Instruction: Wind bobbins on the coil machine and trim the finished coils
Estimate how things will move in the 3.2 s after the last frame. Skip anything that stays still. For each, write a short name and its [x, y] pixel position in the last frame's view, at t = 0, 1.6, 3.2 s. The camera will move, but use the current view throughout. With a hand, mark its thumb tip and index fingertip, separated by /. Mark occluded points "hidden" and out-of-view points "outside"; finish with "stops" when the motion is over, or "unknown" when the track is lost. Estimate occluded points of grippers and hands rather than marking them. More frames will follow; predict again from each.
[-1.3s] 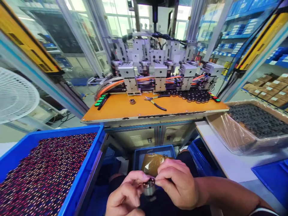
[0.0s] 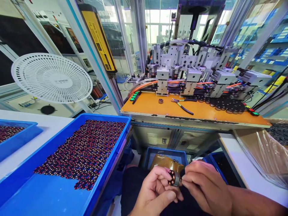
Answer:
metal-cased copper coil: [174, 178] [170, 176] [176, 168]
left hand: [174, 198]/[170, 185] [169, 179]/[162, 174] [175, 178]/[173, 162]
right hand: [188, 181]/[183, 184] [182, 173]/[186, 180] [185, 174]/[180, 168]

